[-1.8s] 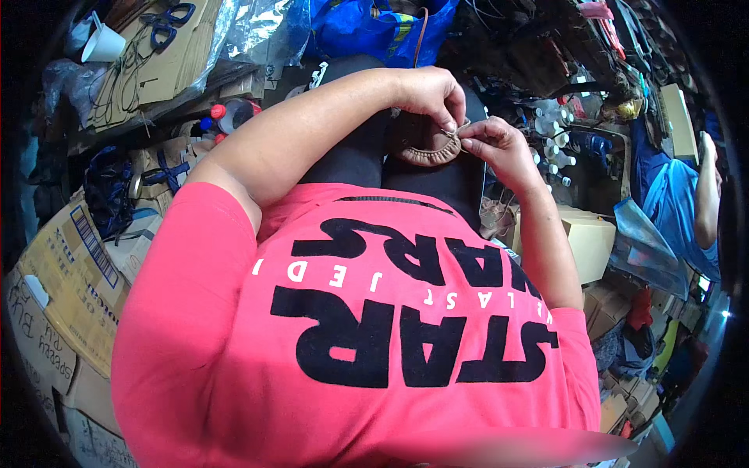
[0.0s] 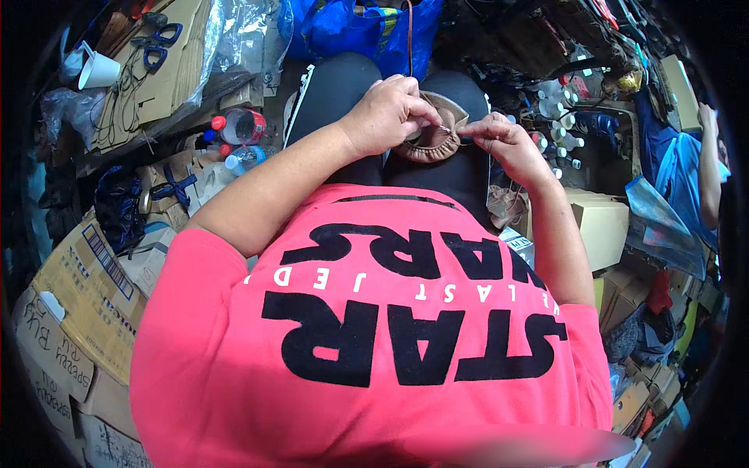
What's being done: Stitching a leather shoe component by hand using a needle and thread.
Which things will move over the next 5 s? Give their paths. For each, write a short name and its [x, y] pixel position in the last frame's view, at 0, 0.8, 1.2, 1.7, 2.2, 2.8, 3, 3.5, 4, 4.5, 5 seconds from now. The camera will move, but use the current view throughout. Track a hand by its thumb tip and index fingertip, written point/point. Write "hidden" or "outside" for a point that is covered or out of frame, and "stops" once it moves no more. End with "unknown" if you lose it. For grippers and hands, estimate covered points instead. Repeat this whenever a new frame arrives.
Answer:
brown leather shoe upper: [431, 131] [433, 126] [435, 128] [432, 128] [438, 126] [428, 125] [417, 116] stops
tan thread with needles: [452, 131] [447, 125] [453, 133] [455, 131] [477, 134] [447, 120] [438, 122] [444, 122] [445, 114] [449, 116] [464, 111]
left hand: [423, 121]/[436, 120] [423, 124]/[434, 115] [440, 129]/[442, 120] [425, 120]/[422, 112] [458, 134]/[433, 121] [414, 121]/[422, 118] [345, 117]/[351, 112] [423, 139]/[420, 145] [141, 85]/[136, 74] [396, 103]/[385, 102] [424, 97]/[430, 78]
right hand: [477, 142]/[461, 132] [464, 141]/[455, 126] [458, 139]/[453, 130] [468, 136]/[475, 136] [504, 144]/[506, 145] [472, 131]/[466, 128] [508, 144]/[505, 142] [465, 108]/[453, 115] [598, 195]/[602, 185] [480, 120]/[487, 135] [495, 110]/[486, 96]

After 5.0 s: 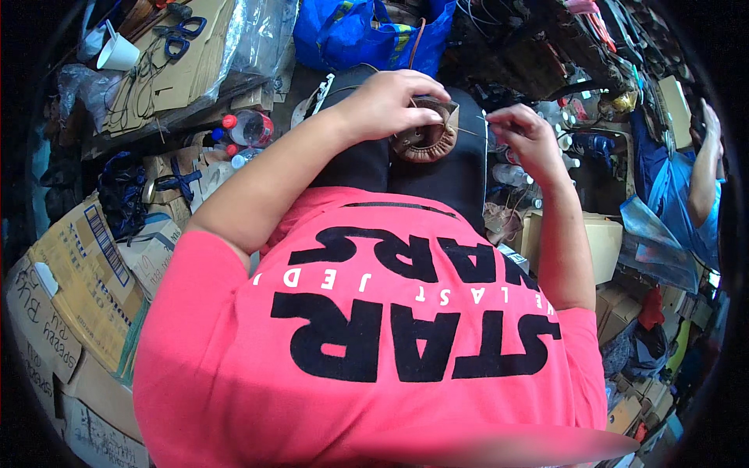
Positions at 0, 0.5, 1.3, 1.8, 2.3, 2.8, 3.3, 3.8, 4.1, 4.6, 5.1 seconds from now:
brown leather shoe upper: [426, 132] [427, 135] [428, 143] [426, 145] [431, 134] [428, 129] [428, 129] [437, 130] [439, 139] [441, 138] [431, 147]
tan thread with needles: [468, 130] [459, 129] [455, 129] [452, 141] [465, 150] [458, 116] [450, 116] [435, 106] [445, 127] [442, 127] [461, 144]
left hand: [432, 114]/[439, 96] [451, 126]/[449, 124] [443, 141]/[460, 140] [446, 135]/[457, 119] [417, 138]/[418, 129] [419, 45]/[432, 75] [317, 62]/[320, 50] [414, 163]/[421, 142] [425, 169]/[426, 147] [431, 177]/[427, 157] [460, 137]/[457, 128]
right hand: [498, 130]/[490, 117] [473, 136]/[468, 126] [477, 134]/[465, 131] [461, 152]/[458, 144] [494, 142]/[464, 174] [529, 98]/[515, 108] [545, 165]/[545, 156] [450, 119]/[463, 120] [454, 135]/[453, 142] [457, 138]/[470, 138] [461, 152]/[471, 162]

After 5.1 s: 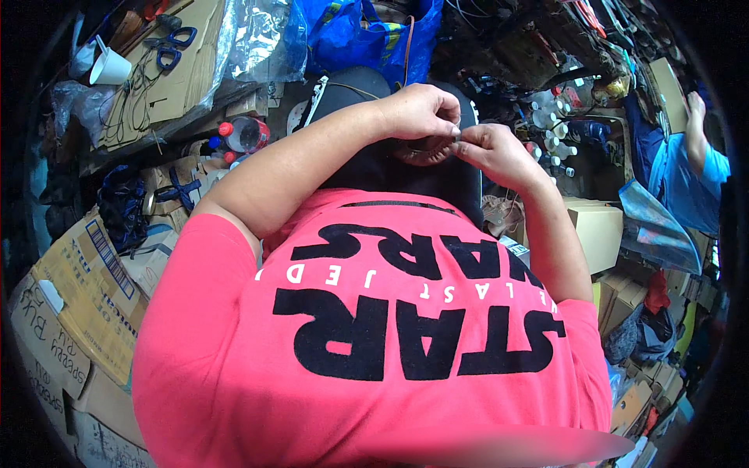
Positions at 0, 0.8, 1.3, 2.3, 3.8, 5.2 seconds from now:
left hand: [454, 131]/[450, 123] [445, 126]/[453, 124] [443, 125]/[453, 126] [450, 131]/[460, 127] [423, 131]/[436, 128] [424, 141]/[441, 136]
right hand: [456, 146]/[466, 155] [480, 149]/[470, 137] [474, 153]/[465, 139] [478, 141]/[466, 135] [473, 156]/[460, 143] [465, 162]/[455, 148]

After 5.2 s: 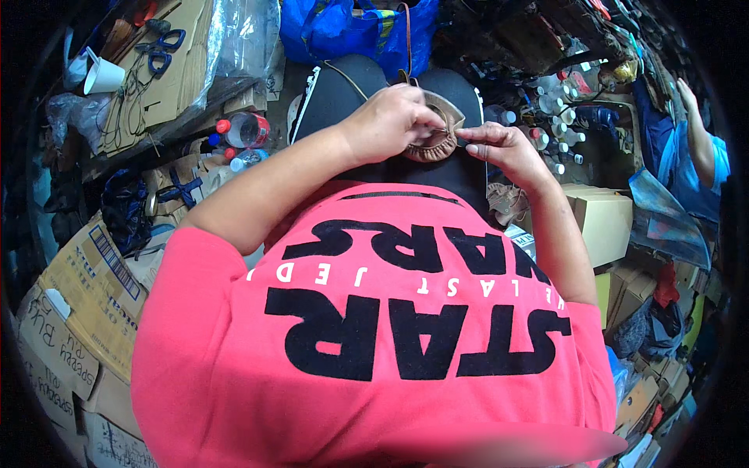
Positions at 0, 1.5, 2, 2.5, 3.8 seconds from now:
brown leather shoe upper: [432, 132] [434, 128] [428, 128] [422, 119] [424, 118]
tan thread with needles: [453, 132] [479, 134] [450, 116] [454, 118] [459, 111]
left hand: [425, 130]/[443, 124] [458, 128]/[436, 122] [431, 121]/[432, 118] [295, 82]/[296, 84] [428, 103]/[432, 85]
right hand: [469, 152]/[458, 136] [506, 140]/[506, 134] [474, 130]/[465, 123] [547, 135]/[545, 135] [471, 114]/[468, 121]

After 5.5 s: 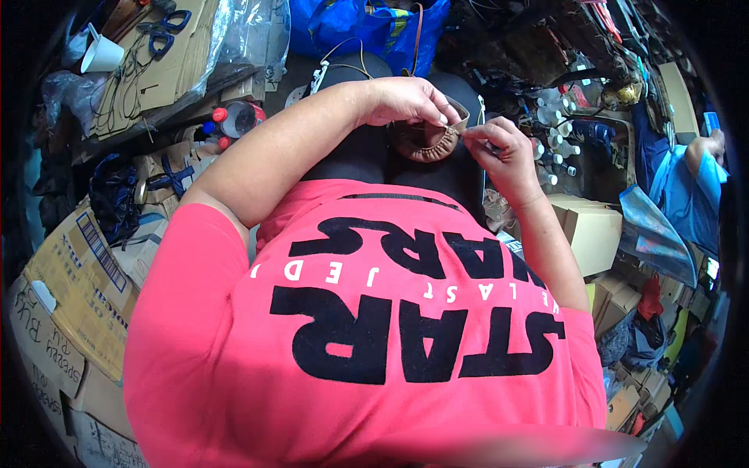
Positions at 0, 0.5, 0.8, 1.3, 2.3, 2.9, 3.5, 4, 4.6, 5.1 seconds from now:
brown leather shoe upper: [428, 136] [427, 138] [424, 143] [424, 138] [427, 119] [427, 119] [430, 126] [434, 132] [445, 135] [432, 135]
tan thread with needles: [461, 131] [455, 132] [454, 132] [454, 131] [469, 100] [452, 109] [421, 93] [436, 117] [464, 155] [470, 139]
left hand: [446, 128]/[458, 127] [443, 132]/[460, 136] [440, 137]/[457, 135] [443, 130]/[444, 122] [414, 33]/[427, 71] [289, 60]/[290, 31] [399, 152]/[406, 132] [428, 168]/[427, 142] [430, 153]/[425, 135] [460, 126]/[456, 116]
right hand: [471, 144]/[470, 135] [479, 141]/[465, 136] [471, 138]/[462, 134] [469, 137]/[468, 128] [527, 98]/[518, 111] [534, 159]/[531, 154] [450, 126]/[454, 130] [467, 127]/[480, 126] [488, 173]/[511, 182] [487, 157]/[481, 145]

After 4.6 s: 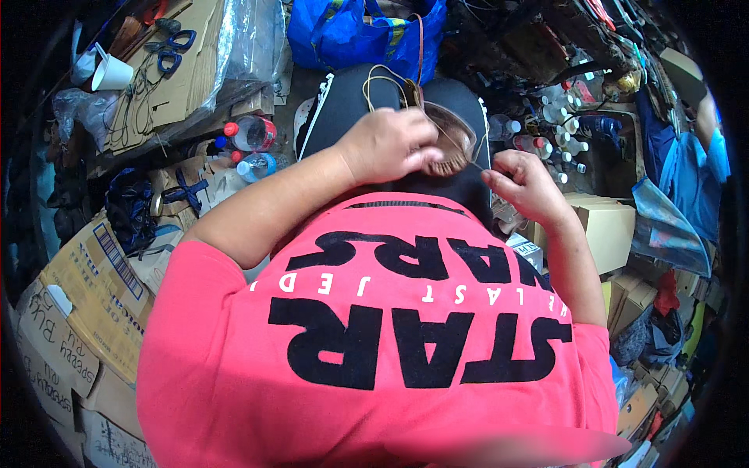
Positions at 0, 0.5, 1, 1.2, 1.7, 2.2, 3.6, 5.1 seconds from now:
brown leather shoe upper: [445, 140] [432, 141] [426, 139] [426, 139] [429, 140] [428, 141] [438, 146] [438, 153]
tan thread with needles: [467, 159] [472, 143] [469, 141] [468, 139] [470, 136] [461, 138] [456, 151] [459, 154]
left hand: [433, 159]/[427, 142] [462, 130]/[457, 121] [453, 128]/[467, 129] [452, 127]/[467, 129] [458, 133]/[468, 131] [452, 134]/[462, 130] [425, 141]/[435, 137] [426, 142]/[443, 144]
right hand: [492, 175]/[515, 183] [489, 159]/[483, 148] [484, 152]/[477, 142] [482, 155]/[476, 143] [486, 146]/[475, 137] [473, 146]/[467, 137] [479, 162]/[464, 151] [474, 168]/[462, 153]

